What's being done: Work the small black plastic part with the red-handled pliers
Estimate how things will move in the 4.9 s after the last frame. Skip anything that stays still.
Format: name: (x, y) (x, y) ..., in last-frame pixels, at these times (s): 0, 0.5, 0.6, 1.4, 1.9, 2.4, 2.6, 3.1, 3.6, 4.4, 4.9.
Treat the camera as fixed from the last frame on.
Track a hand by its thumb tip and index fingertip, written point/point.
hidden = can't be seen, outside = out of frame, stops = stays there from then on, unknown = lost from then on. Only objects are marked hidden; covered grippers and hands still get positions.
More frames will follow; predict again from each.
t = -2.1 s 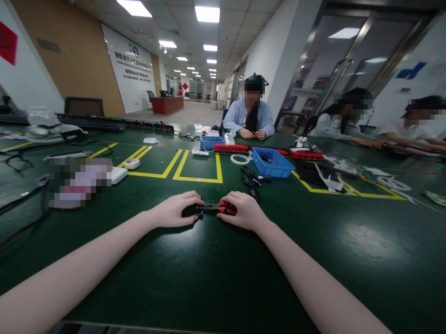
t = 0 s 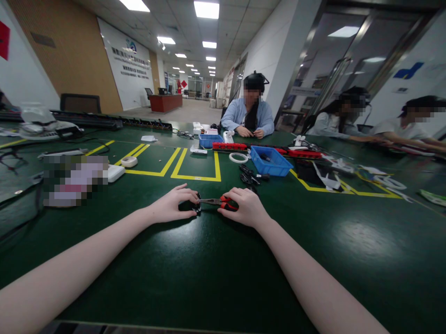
red-handled needle-nose pliers: (219, 201) (216, 200) (213, 202) (197, 207) (210, 198) (218, 200) (220, 200) (216, 205) stops
left hand: (195, 214)/(199, 206) (206, 209)/(212, 202) (214, 216)/(219, 207) (208, 205)/(211, 203) (204, 200)/(205, 200) (195, 204)/(200, 198) (197, 209)/(199, 203) (199, 214)/(198, 205) (198, 212)/(199, 205) (199, 216)/(205, 201) (198, 216)/(206, 202)
right hand: (219, 210)/(223, 200) (215, 207)/(218, 193) (211, 210)/(214, 194) (203, 214)/(203, 190) (219, 205)/(219, 186) (226, 209)/(223, 193) (226, 209)/(224, 193) (224, 213)/(220, 198) (223, 214)/(221, 201) stops

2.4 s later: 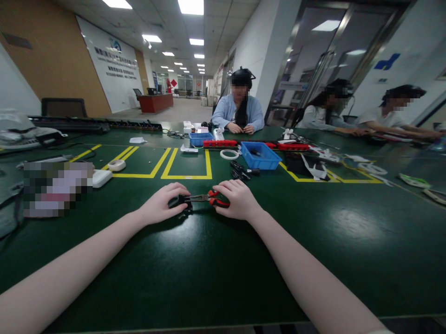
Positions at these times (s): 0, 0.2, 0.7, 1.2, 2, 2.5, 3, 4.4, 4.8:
left hand: (185, 203)/(190, 196) (188, 208)/(190, 202) (190, 212)/(189, 204) (189, 211)/(190, 204) (190, 215)/(196, 199) stops
right hand: (217, 206)/(214, 190) (217, 205)/(215, 190) (215, 209)/(211, 195) (214, 210)/(212, 198) stops

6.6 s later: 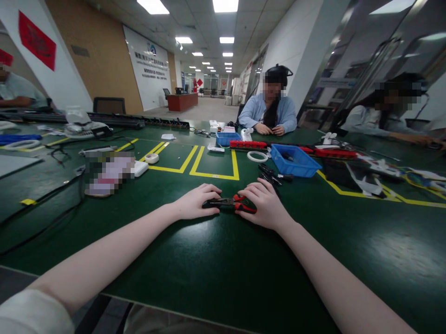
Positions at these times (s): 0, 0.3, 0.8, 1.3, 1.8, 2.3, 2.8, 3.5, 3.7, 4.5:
red-handled needle-nose pliers: (234, 202) (233, 202) (233, 201) (238, 199) (237, 204) (237, 193) (222, 207) (224, 211) (238, 215) (251, 212)
left hand: (219, 212)/(222, 204) (218, 211)/(222, 203) (218, 211)/(221, 201) (217, 206)/(218, 194) (219, 209)/(217, 201) (220, 208)/(223, 195) (224, 220)/(234, 195) (216, 223)/(234, 199) (216, 214)/(228, 197) (217, 209)/(224, 201)
right hand: (238, 210)/(238, 196) (238, 208)/(237, 196) (238, 207)/(239, 196) (242, 205)/(244, 193) (240, 213)/(241, 198) (234, 205)/(239, 189) (222, 220)/(226, 193) (227, 228)/(227, 192) (244, 228)/(238, 199) (256, 219)/(255, 200)

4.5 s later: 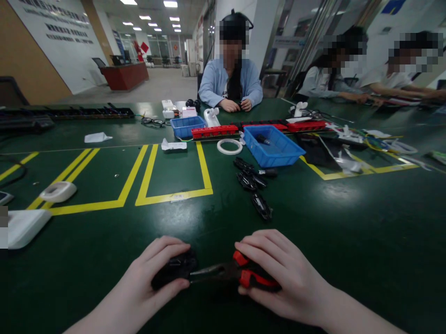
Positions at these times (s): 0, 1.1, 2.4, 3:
red-handled needle-nose pliers: (236, 272) (238, 271) (253, 257) (247, 257)
small black plastic part: (177, 269) (177, 281) (199, 256) (199, 264)
left hand: (181, 271)/(191, 247) (186, 285)/(199, 265) (210, 266)/(207, 251) (213, 275)/(205, 261)
right hand: (245, 281)/(237, 246) (243, 285)/(235, 251) (254, 271)/(254, 239) (250, 274)/(247, 239)

